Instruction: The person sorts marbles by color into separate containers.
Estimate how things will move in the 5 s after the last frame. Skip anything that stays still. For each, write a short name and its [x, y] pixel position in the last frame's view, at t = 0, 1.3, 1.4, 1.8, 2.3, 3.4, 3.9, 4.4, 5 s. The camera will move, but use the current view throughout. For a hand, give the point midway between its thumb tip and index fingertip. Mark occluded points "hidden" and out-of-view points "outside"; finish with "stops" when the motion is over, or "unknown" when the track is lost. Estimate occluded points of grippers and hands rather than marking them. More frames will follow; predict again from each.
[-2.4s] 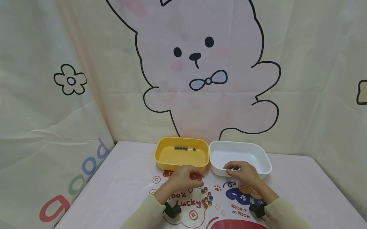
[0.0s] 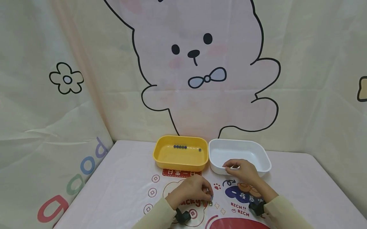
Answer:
blue marble: [212, 197] [200, 176] [200, 174] [195, 166] [190, 157] [183, 152] [182, 151] [181, 155] [180, 156]
left hand: [215, 199] [204, 178] [203, 177] [198, 168] [193, 160] [186, 154] [185, 152] [184, 155] [184, 155]

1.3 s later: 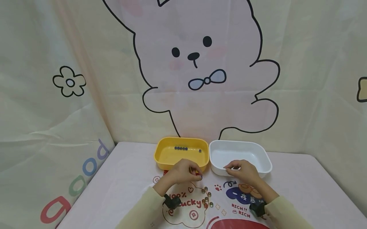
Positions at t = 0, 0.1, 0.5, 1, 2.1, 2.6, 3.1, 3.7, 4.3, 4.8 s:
blue marble: [201, 177] [200, 175] [195, 167] [190, 159] [184, 153] [182, 152] [181, 156] [181, 157] [182, 150] [182, 150]
left hand: [204, 179] [203, 178] [198, 169] [194, 161] [187, 155] [186, 153] stops

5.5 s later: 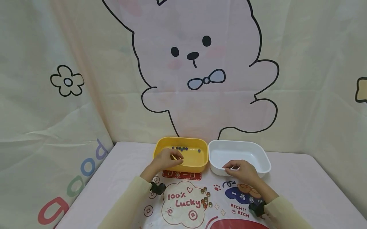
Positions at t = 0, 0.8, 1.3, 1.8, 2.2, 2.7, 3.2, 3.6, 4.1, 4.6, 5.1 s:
amber marble: [208, 194] [208, 194] [208, 194] [208, 194] [208, 194] [207, 194] [207, 193] [207, 193] [208, 191] [214, 176] [222, 164]
right hand: [227, 171] [232, 165] [223, 175] [215, 185] [211, 191] [210, 194] [209, 196] [209, 197] [211, 192] [216, 179] [224, 166]

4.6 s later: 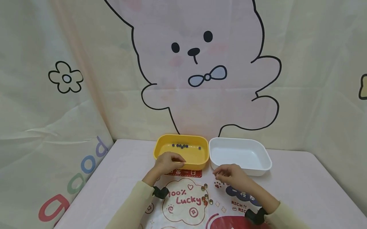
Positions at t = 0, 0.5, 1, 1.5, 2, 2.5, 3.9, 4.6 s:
amber marble: [215, 174] [223, 162] [229, 154] [231, 151] [231, 152] [230, 157] [230, 159] [226, 160]
right hand: [217, 177] [225, 164] [231, 156] [234, 153] [233, 154] [233, 158] [234, 159] [236, 158]

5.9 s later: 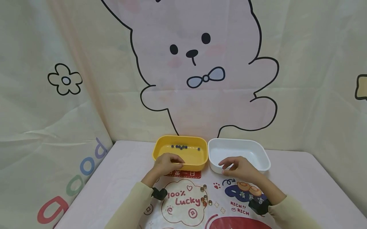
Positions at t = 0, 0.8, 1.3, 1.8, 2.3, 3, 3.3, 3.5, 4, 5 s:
amber marble: [205, 186] [205, 186] [205, 186] [205, 186] [204, 186] [204, 186] [204, 186] [204, 186] [204, 186] [208, 174]
right hand: [223, 170] [212, 179] [207, 184] [206, 187] [206, 188] [206, 188] [206, 188] [206, 189] [206, 188] [210, 176]

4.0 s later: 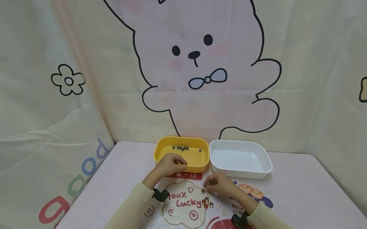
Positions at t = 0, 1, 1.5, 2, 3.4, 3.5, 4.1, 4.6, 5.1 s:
amber marble: [205, 188] [210, 175] [217, 169] [223, 162] [229, 149] [230, 149] [233, 154] [232, 157] [231, 159]
right hand: [207, 189] [212, 178] [219, 171] [226, 163] [232, 150] [232, 150] [235, 155] [234, 159] [234, 160]

